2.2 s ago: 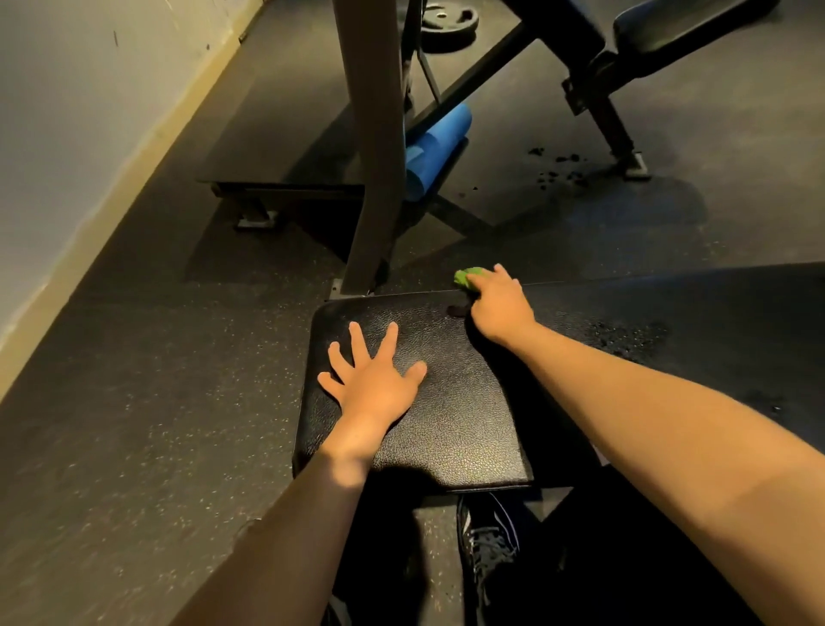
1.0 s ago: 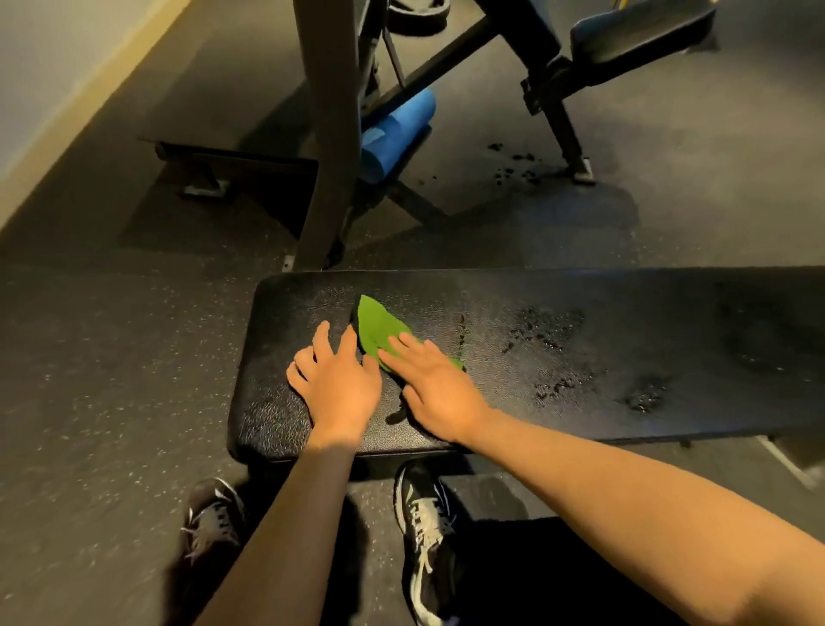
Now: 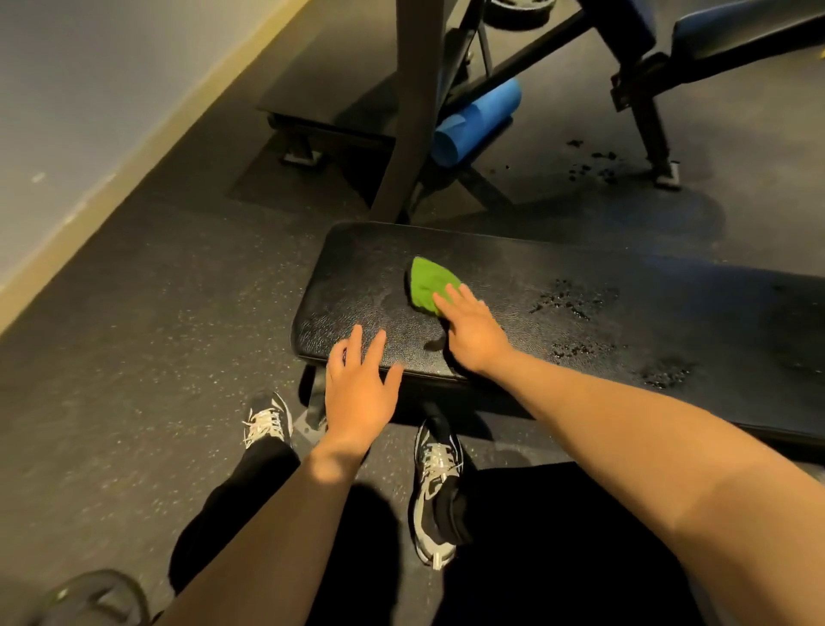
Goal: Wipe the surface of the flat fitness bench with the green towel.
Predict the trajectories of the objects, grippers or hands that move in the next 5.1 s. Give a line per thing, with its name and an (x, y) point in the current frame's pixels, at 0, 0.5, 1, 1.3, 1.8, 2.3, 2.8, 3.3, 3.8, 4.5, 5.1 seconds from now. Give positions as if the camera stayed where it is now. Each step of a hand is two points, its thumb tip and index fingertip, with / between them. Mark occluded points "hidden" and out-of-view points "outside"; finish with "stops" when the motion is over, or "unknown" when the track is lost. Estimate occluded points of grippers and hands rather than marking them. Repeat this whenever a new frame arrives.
green towel: (438, 288) (383, 330) (456, 331) (415, 325) (479, 336) (466, 335) (574, 343) (510, 336) (458, 331) (480, 337) (512, 339)
left hand: (394, 366)/(378, 332) (351, 399)/(357, 348) (375, 401)/(385, 349) (373, 399)/(386, 347) (435, 392)/(438, 352) (437, 393)/(438, 348) (447, 392)/(461, 342) (444, 384)/(456, 344) (439, 386)/(444, 349) (421, 394)/(440, 350) (431, 411)/(446, 353)
right hand: (456, 329)/(438, 290) (403, 389)/(380, 336) (484, 388)/(463, 331) (432, 370)/(417, 324) (491, 385)/(484, 334) (462, 393)/(455, 337) (578, 384)/(577, 350) (523, 378)/(512, 333) (460, 384)/(454, 333) (494, 382)/(481, 334) (534, 393)/(517, 339)

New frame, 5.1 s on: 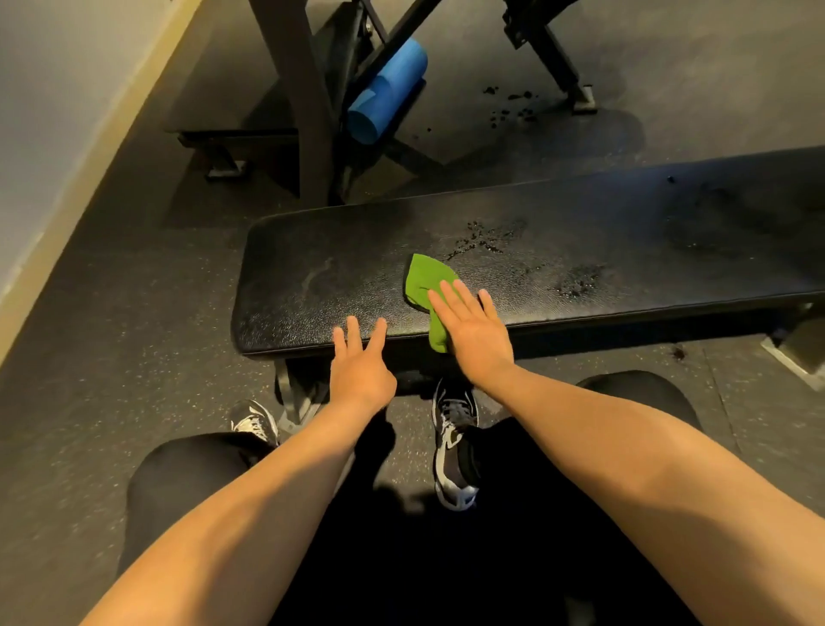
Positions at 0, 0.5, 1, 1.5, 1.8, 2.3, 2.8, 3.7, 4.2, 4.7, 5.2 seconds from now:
green towel: (433, 288) (408, 294) (485, 255) (446, 228) (395, 249) (410, 220) (424, 228) (392, 199) (437, 194) (485, 187) (486, 202)
left hand: (374, 371)/(377, 316) (393, 348)/(389, 312) (411, 314)/(392, 281) (413, 314)/(382, 276) (411, 315)/(366, 275) (389, 312)/(328, 280) (397, 313)/(370, 269) (421, 262)/(386, 235) (422, 260)/(387, 228) (422, 257)/(388, 230) (459, 261)/(433, 234)
right hand: (466, 332)/(436, 286) (420, 345)/(411, 296) (461, 290)/(480, 264) (466, 262)/(446, 227) (416, 276)/(390, 254) (418, 248)/(407, 214) (437, 257)/(420, 223) (396, 221)/(383, 198) (432, 212)/(431, 190) (489, 214)/(481, 183) (507, 230)/(480, 202)

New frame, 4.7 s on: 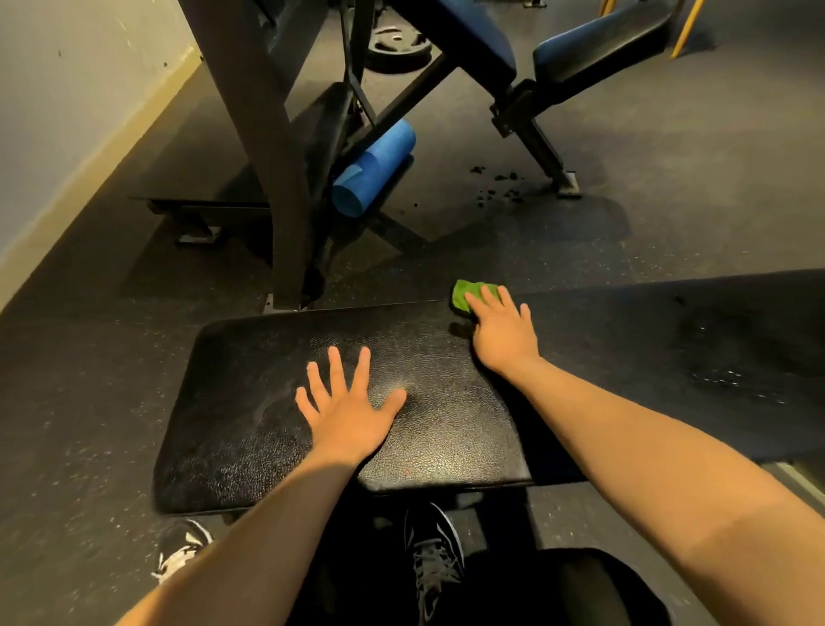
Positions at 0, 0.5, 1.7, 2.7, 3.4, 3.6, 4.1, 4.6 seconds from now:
green towel: (476, 298) (477, 317) (475, 332) (515, 378) (507, 424) (487, 429) (471, 428) (296, 448)
left hand: (401, 386)/(363, 347) (446, 393)/(415, 354) (449, 391)/(420, 354) (432, 430)/(419, 392) (421, 487)/(399, 440) (404, 492)/(396, 448) (366, 515)/(365, 460) (284, 535)/(259, 476)
right hand: (480, 329)/(471, 292) (501, 350)/(470, 316) (489, 366)/(468, 331) (529, 423)/(514, 376) (536, 485)/(503, 422) (523, 499)/(485, 435) (470, 480)/(470, 426) (307, 494)/(288, 452)

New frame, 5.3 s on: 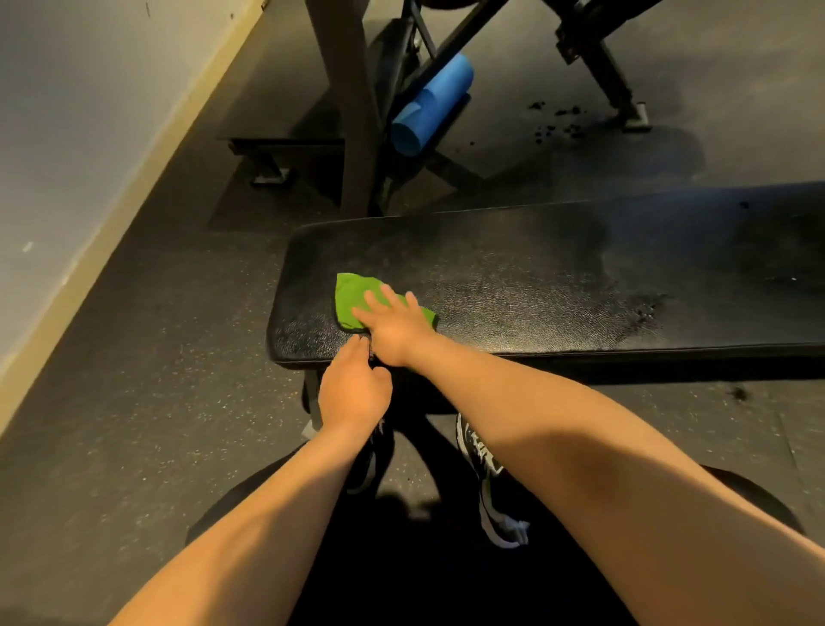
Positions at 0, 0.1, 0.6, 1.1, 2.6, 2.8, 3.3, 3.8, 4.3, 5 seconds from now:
green towel: (365, 301) (353, 307) (308, 296) (434, 312) (593, 316) (558, 318) (604, 311) (614, 313) (587, 382) (655, 340)
left hand: (376, 369)/(365, 338) (362, 363)/(348, 334) (349, 354)/(290, 325) (400, 358)/(383, 320) (515, 374)/(515, 324) (554, 368)/(547, 324) (557, 367)/(551, 320) (553, 375)/(551, 324) (573, 359)/(594, 359) (550, 378)/(553, 326)
right hand: (377, 335)/(356, 308) (378, 335)/(348, 309) (334, 320)/(302, 300) (447, 344)/(429, 313) (633, 357)/(602, 303) (602, 365)/(571, 315) (614, 374)/(609, 310) (621, 371)/(617, 310) (589, 366)/(582, 348) (673, 351)/(677, 334)

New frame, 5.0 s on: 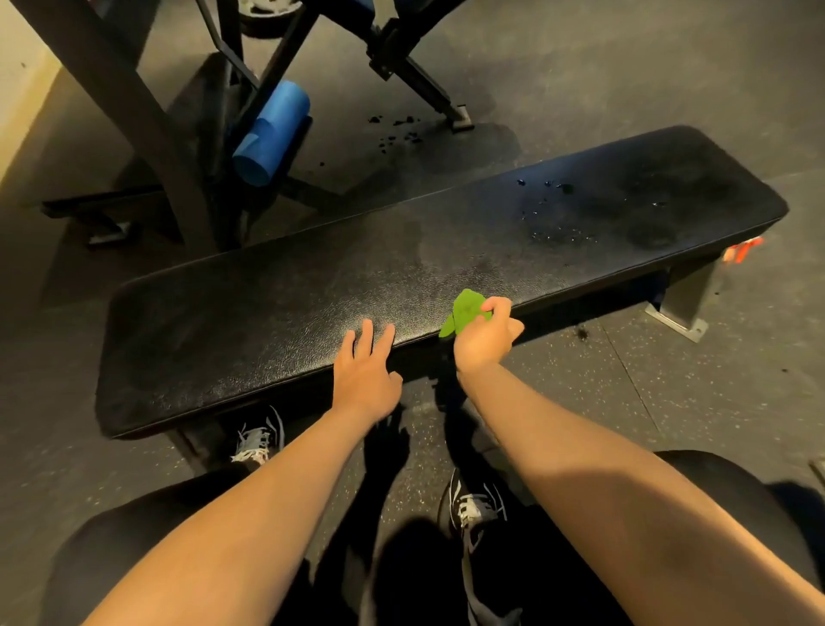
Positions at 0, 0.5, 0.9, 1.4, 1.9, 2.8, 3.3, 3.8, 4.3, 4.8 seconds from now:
green towel: (468, 312) (436, 341) (470, 330) (454, 344) (402, 356) (448, 280) (406, 272) (504, 265) (482, 293) (432, 303)
left hand: (395, 370)/(387, 322) (393, 365)/(389, 322) (395, 367)/(391, 321) (388, 370)/(391, 322) (383, 368)/(390, 324) (383, 346)/(381, 304) (384, 341)/(382, 301) (380, 344)/(382, 299) (414, 336)/(402, 300) (412, 336)/(404, 303)
right hand: (482, 318)/(484, 303) (462, 353)/(454, 337) (461, 343)/(468, 335) (460, 327)/(473, 330) (395, 361)/(396, 355) (456, 313)/(440, 300) (399, 300)/(390, 291) (494, 293)/(486, 266) (488, 322)/(476, 276) (435, 335)/(418, 298)

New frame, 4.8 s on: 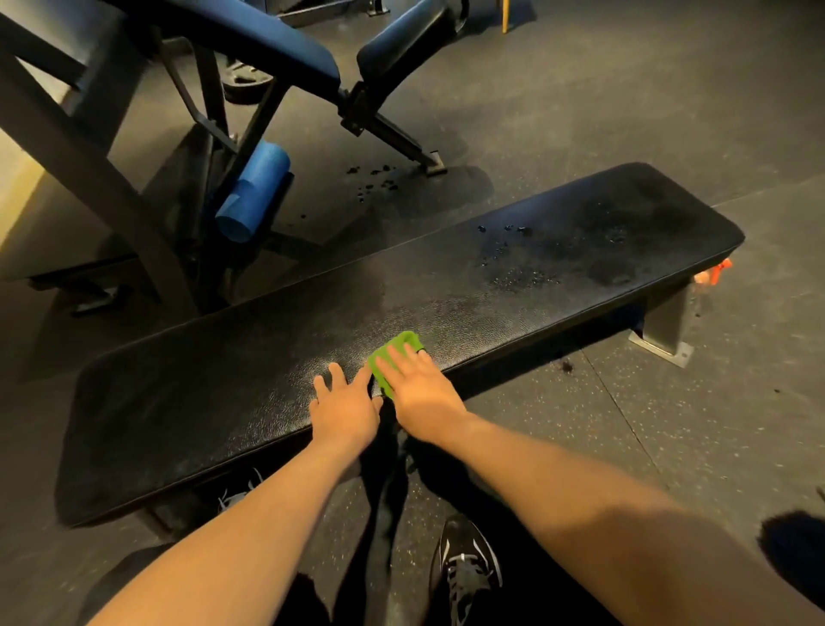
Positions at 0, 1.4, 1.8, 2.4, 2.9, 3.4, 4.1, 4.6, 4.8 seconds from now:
green towel: (394, 359) (427, 258) (386, 268) (352, 260) (325, 274) (401, 239) (413, 260) (428, 250) (431, 280)
left hand: (377, 394)/(368, 360) (381, 327)/(351, 306) (377, 308)/(345, 291) (377, 313)/(344, 293) (377, 314)/(344, 299) (378, 311)/(344, 291) (377, 308)/(346, 291) (396, 340)/(378, 317) (402, 344)/(389, 319)
right hand: (399, 392)/(380, 355) (423, 280)/(410, 254) (401, 283)/(370, 267) (364, 271)/(337, 257) (330, 276)/(315, 265) (391, 251)/(391, 246) (415, 287)/(398, 258) (440, 278)/(412, 248) (446, 311)/(412, 282)

